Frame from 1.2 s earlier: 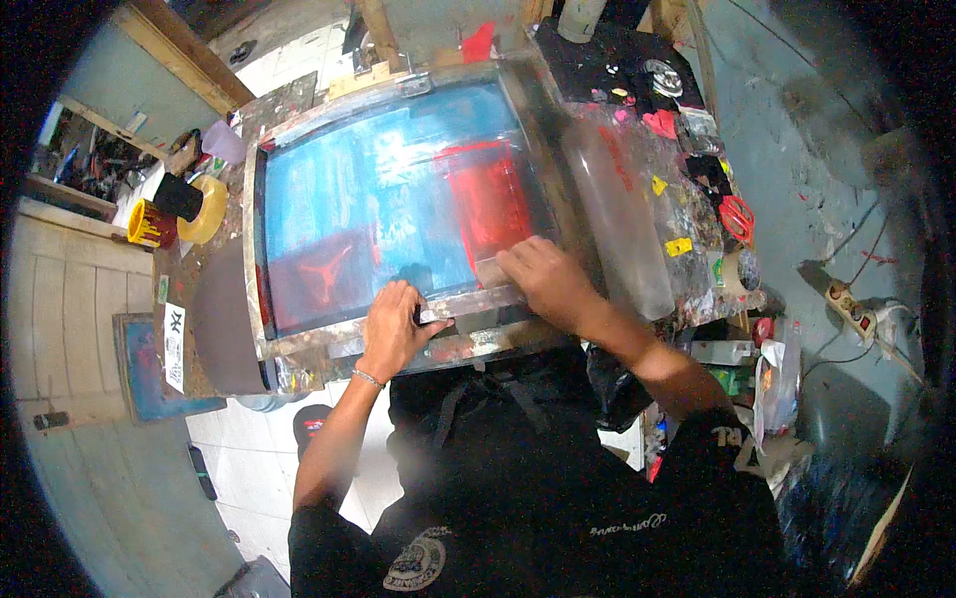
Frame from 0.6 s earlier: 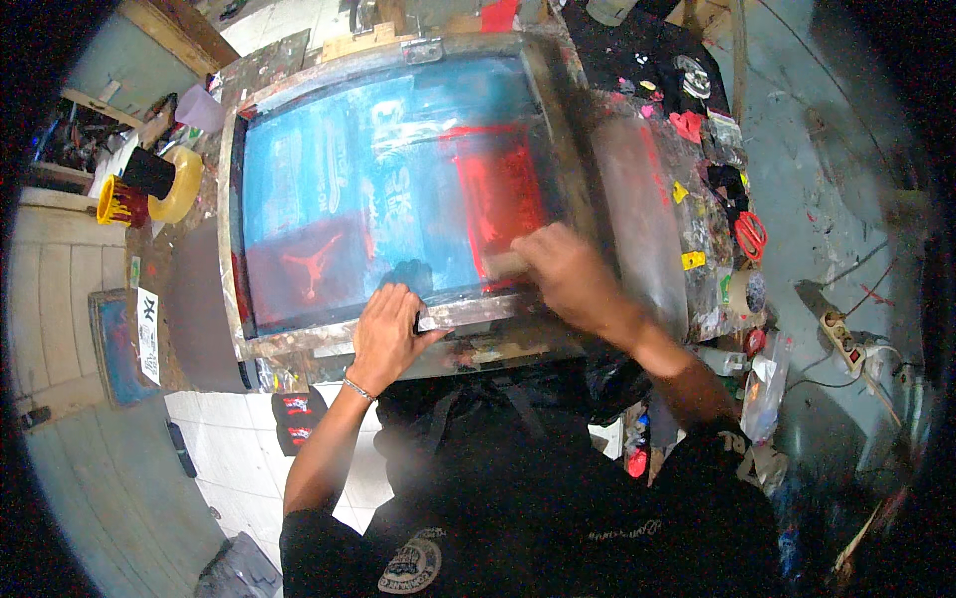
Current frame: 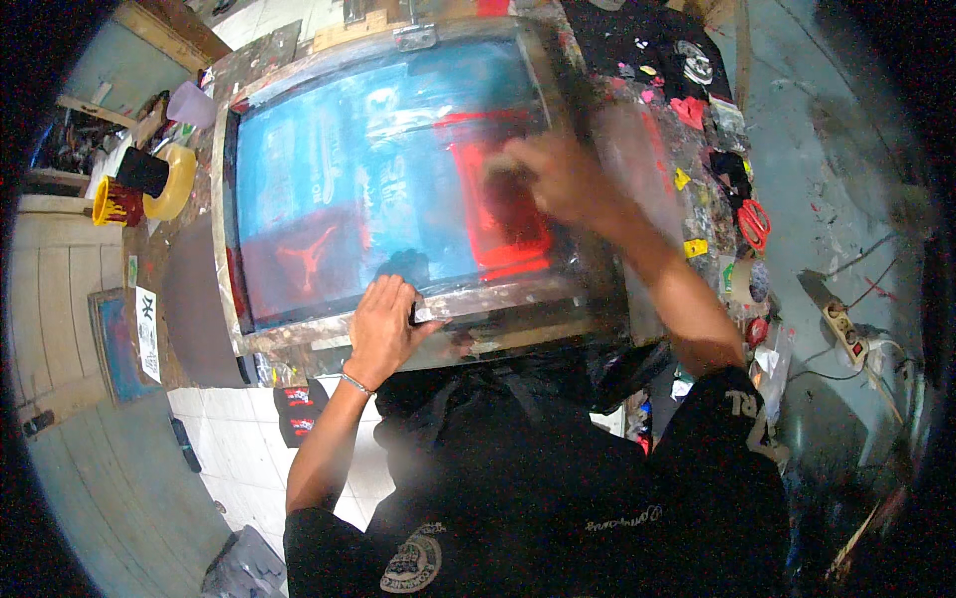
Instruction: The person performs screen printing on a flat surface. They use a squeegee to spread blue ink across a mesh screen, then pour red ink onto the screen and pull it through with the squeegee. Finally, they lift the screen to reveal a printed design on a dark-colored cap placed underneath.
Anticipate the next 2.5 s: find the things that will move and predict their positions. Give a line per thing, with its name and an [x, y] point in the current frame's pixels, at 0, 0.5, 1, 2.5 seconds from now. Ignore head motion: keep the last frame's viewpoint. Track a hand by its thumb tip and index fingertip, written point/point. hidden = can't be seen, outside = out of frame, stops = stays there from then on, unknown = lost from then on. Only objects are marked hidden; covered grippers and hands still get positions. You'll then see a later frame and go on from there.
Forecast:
wooden screen-printing frame with blue mesh: [391, 182] [389, 180] [355, 4] outside
small wooden squeegee: [508, 163] [517, 257] hidden hidden
dark cap panel with red and white print: hidden hidden [500, 197] [347, 450]
left hand: [436, 323]/[411, 304] [437, 311]/[401, 294] [586, 293]/[556, 228] [363, 485]/[366, 480]
right hand: [527, 176]/[506, 159] [532, 267]/[527, 244] outside unknown

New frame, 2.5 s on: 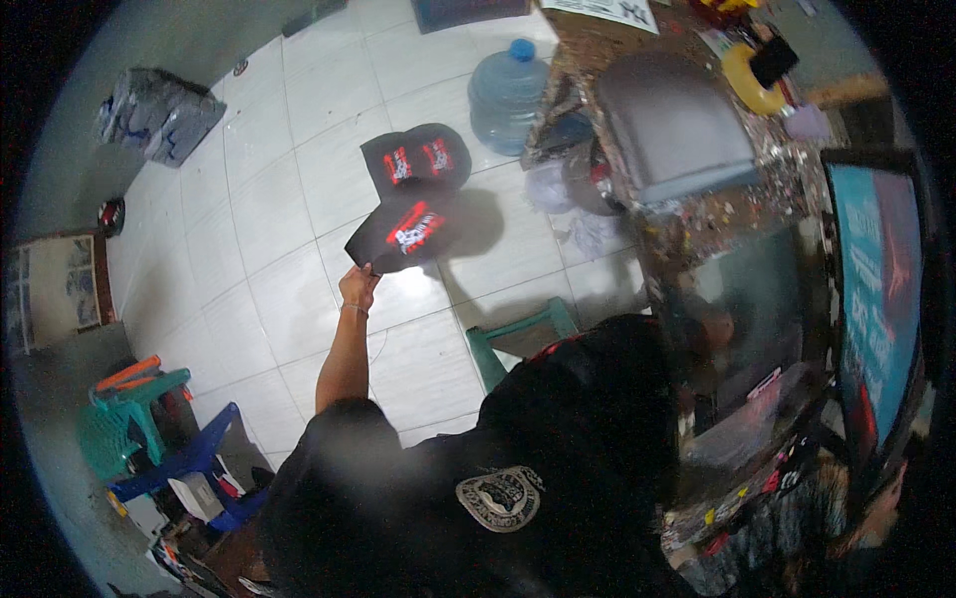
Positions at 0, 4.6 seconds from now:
wooden screen-printing frame with blue mesh: [874, 299] [892, 372]
left hand: [365, 259]/[372, 260] [696, 365]/[725, 340]

